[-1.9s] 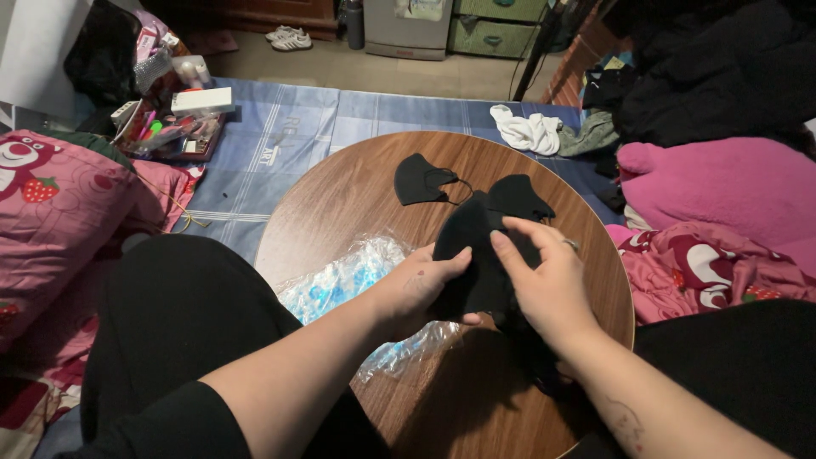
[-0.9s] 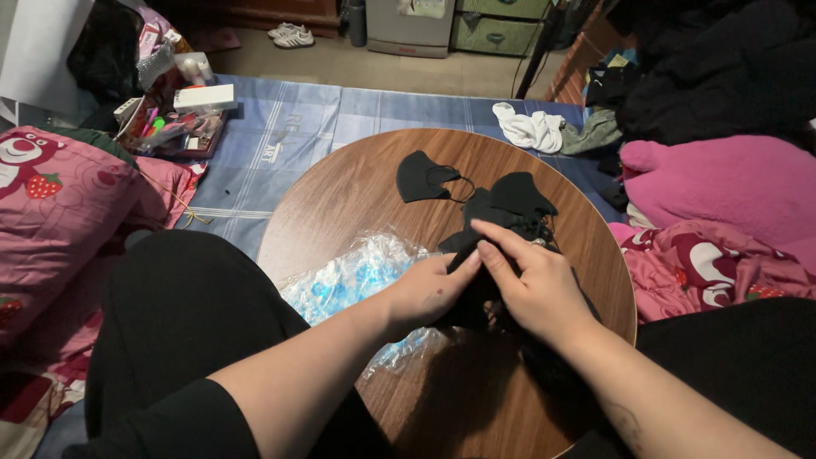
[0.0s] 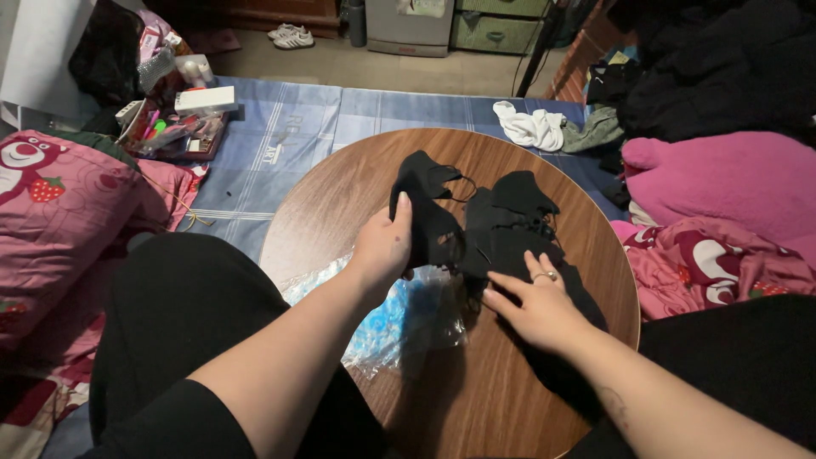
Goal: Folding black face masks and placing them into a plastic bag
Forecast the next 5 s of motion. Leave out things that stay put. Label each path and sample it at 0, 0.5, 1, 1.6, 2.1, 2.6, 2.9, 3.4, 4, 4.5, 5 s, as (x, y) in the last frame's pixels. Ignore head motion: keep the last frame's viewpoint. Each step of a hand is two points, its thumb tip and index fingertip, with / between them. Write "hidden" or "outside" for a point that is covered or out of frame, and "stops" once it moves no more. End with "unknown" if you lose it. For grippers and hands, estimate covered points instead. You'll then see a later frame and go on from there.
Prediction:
stack of black face masks: (428, 229) (430, 232) (434, 237) (437, 238) (435, 238) (434, 240) (433, 239) (435, 240) (440, 240) (443, 250) (456, 266)
black face mask: (516, 255) (516, 255) (527, 254) (530, 255) (530, 249) (527, 263) (526, 262) (527, 265) (557, 241) (498, 235) (475, 256)
left hand: (404, 193)/(420, 229) (412, 197)/(425, 235) (415, 201)/(428, 241) (420, 204)/(430, 240) (419, 204)/(427, 236) (423, 204)/(427, 235) (428, 204)/(435, 235) (425, 204)/(428, 233) (434, 208)/(437, 239) (453, 212)/(462, 243) (445, 192)/(479, 243)
right hand: (490, 296)/(494, 277) (481, 308)/(492, 282) (492, 298)/(511, 270) (514, 276)/(524, 275) (550, 275)/(535, 255) (536, 295)/(529, 281) (534, 294)/(532, 286) (540, 303)/(533, 289) (575, 237)/(582, 231) (531, 216)/(533, 206) (495, 239)/(502, 229)

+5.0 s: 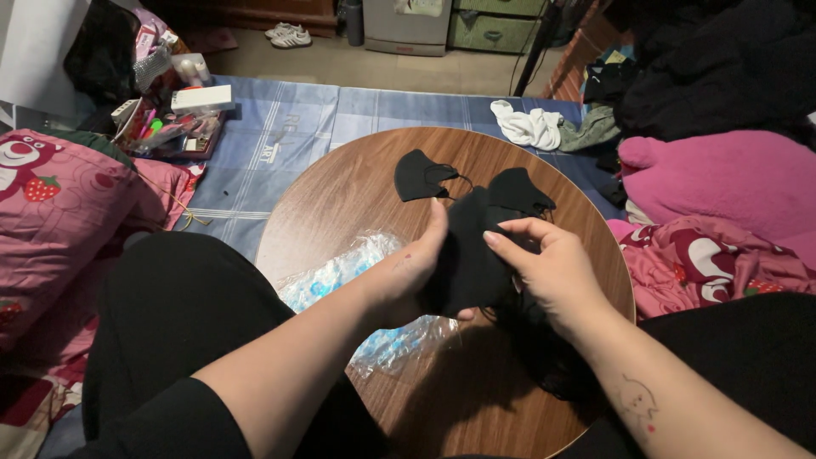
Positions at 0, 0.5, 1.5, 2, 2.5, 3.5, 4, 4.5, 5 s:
stack of black face masks: (453, 265) (462, 259) (448, 233) (424, 223) (426, 228) (457, 263) (466, 259) stops
black face mask: hidden hidden hidden (512, 275) (512, 260) (475, 252) (471, 256) (470, 254) hidden
left hand: (440, 191)/(476, 242) (471, 231)/(475, 254) (422, 197)/(432, 229) (407, 195)/(419, 227) (411, 203)/(420, 231) (458, 205)/(480, 246) (478, 223)/(480, 249) (479, 229)/(477, 259) (470, 232)/(465, 260)
right hand: (491, 238)/(499, 228) (483, 242)/(496, 229) (507, 247)/(512, 236) (502, 306)/(524, 266) (527, 282)/(525, 270) (476, 246)/(488, 231) (478, 245)/(492, 224) (474, 250)/(491, 230) (484, 260)/(497, 245)

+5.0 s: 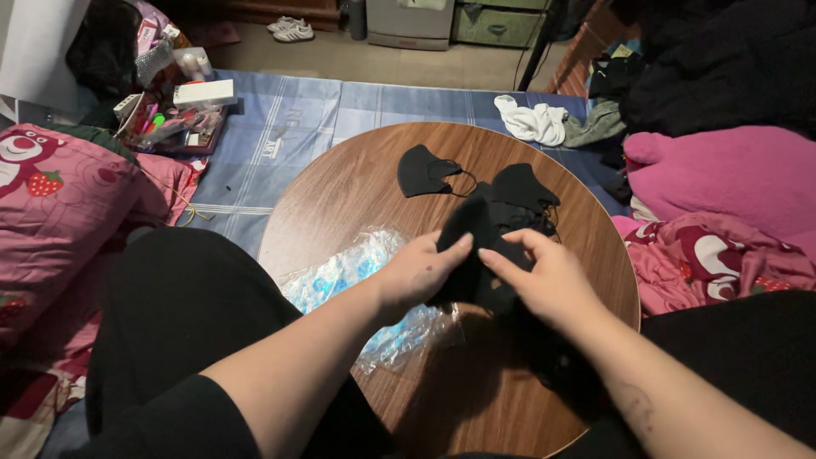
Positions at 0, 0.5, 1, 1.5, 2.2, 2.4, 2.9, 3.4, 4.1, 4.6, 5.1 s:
stack of black face masks: (468, 252) (394, 201) (401, 207) (410, 215) (444, 245) (453, 263) (463, 265) (469, 263) (474, 263) (424, 219) (436, 232)
black face mask: (477, 256) (477, 256) (478, 247) (525, 245) (483, 258) (481, 258) (481, 259) (476, 258) (476, 260) hidden hidden
left hand: (473, 230)/(468, 258) (374, 182)/(387, 202) (388, 187)/(401, 210) (399, 191)/(408, 213) (474, 229)/(475, 260) (456, 210)/(476, 256) (437, 205)/(471, 250) (481, 239)/(481, 265) (483, 241)/(471, 269) (413, 196)/(420, 220) (426, 205)/(430, 231)
right hand: (487, 258)/(500, 243) (472, 311)/(473, 291) (471, 312)/(486, 273) (535, 236)/(577, 227) (485, 236)/(493, 244) (488, 236)/(497, 245) (480, 237)/(489, 252) (475, 242)/(490, 250) (487, 258)/(497, 242) (520, 274)/(543, 266) (522, 297)/(555, 270)

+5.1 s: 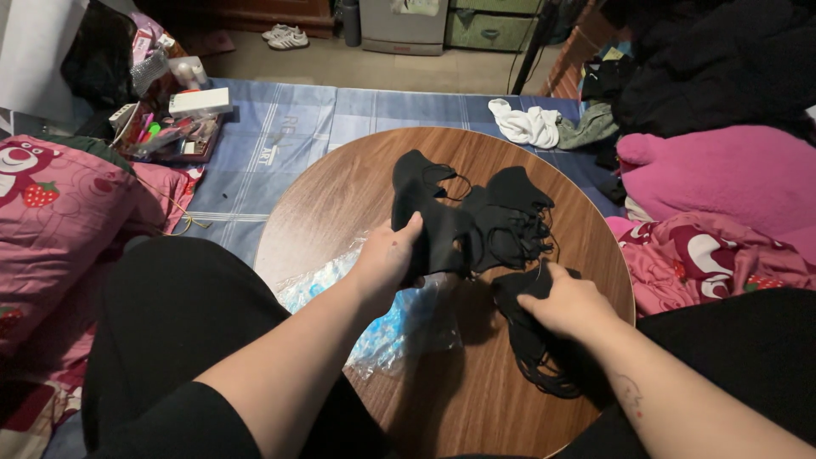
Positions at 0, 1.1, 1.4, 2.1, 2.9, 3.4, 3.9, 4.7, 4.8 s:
stack of black face masks: (432, 233) (443, 243) (438, 241) (457, 269) (469, 263) (469, 264) (439, 233) (384, 216) (387, 218)
black face mask: (558, 287) (569, 243) (493, 233) (478, 259) (472, 261) hidden hidden hidden hidden
left hand: (421, 207)/(426, 232) (437, 220)/(437, 241) (459, 230)/(457, 247) (440, 193)/(473, 239) (481, 242)/(479, 269) (476, 242)/(466, 272) (420, 207)/(426, 235) (370, 205)/(373, 225) (375, 206)/(375, 227)
right hand: (520, 297)/(552, 269) (564, 213)/(578, 191) (522, 222)/(544, 180) (499, 252)/(507, 218) (495, 252)/(497, 222) (480, 266)/(484, 221) (473, 261)/(477, 232) (419, 215)/(424, 190) (416, 214)/(425, 195)

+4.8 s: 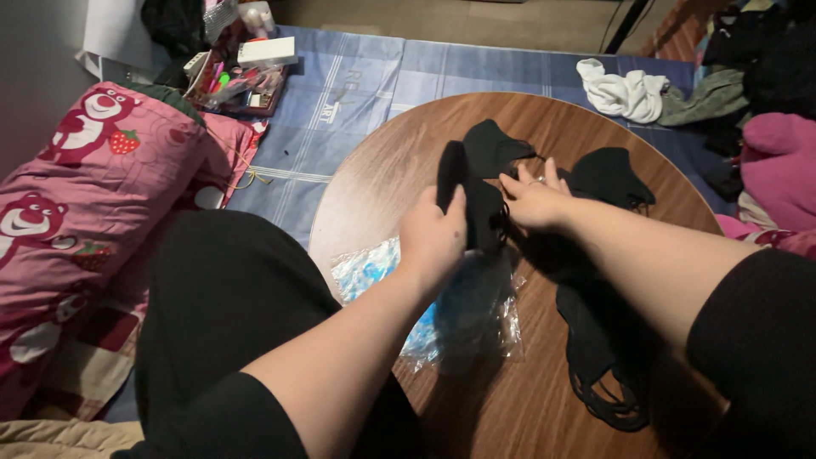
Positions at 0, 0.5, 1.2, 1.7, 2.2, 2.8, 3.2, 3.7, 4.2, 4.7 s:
stack of black face masks: (472, 201) (512, 230) (533, 238) (566, 251) (588, 292) (583, 271) (554, 241) (516, 222) (522, 225) (524, 228)
black face mask: (492, 147) (566, 176) (576, 266) (650, 255) (587, 267) (579, 261) hidden hidden hidden hidden
black face mask: (602, 325) (602, 325) (602, 325) (602, 325) (602, 325) (602, 325) (602, 325) (602, 325) (623, 308) (647, 274)
left hand: (461, 187)/(455, 209) (514, 212)/(501, 230) (569, 224)/(562, 251) (576, 221)/(565, 235) (581, 235)/(610, 264) (598, 237)/(586, 263) (549, 208)/(538, 232) (502, 195)/(504, 220) (512, 198)/(510, 220) (519, 199)/(513, 221)
right hand: (494, 195)/(503, 173) (572, 140)/(595, 132) (596, 281)/(626, 259) (681, 248)/(682, 231) (599, 285)/(617, 286) (603, 290)/(625, 307) (645, 289)/(666, 298) (591, 338)/(639, 315) (605, 335)/(619, 329) (673, 291)/(679, 284)

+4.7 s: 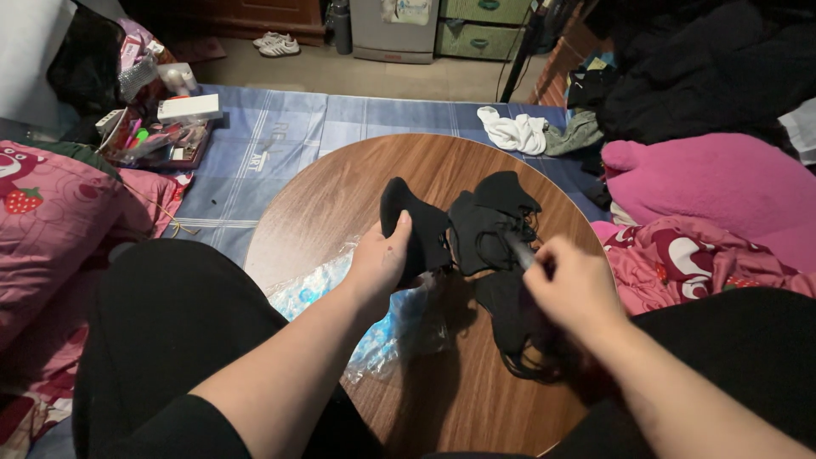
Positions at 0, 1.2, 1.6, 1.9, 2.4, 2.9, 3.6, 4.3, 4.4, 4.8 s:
stack of black face masks: (418, 232) (464, 284) (470, 277) (459, 247) (469, 261) (459, 251) (461, 263) (492, 283) (503, 272) (511, 260)
black face mask: (524, 261) (494, 274) (492, 272) hidden hidden hidden hidden hidden hidden hidden
left hand: (407, 208)/(412, 229) (470, 223)/(471, 262) (483, 254)/(482, 269) (462, 232)/(462, 245) (470, 251)/(460, 265) (459, 238)/(453, 252) (459, 246)/(449, 269) (466, 296)/(445, 307) (437, 301)/(412, 299) (414, 345)/(394, 310)
right hand: (538, 269)/(543, 264) (511, 285)/(500, 259) (508, 276)/(505, 260) (545, 231)/(546, 239) (494, 304)/(498, 287) (502, 293)/(507, 253) (515, 296)/(510, 271) (495, 258)/(494, 272) (518, 242)/(524, 265) (539, 234)/(534, 254)

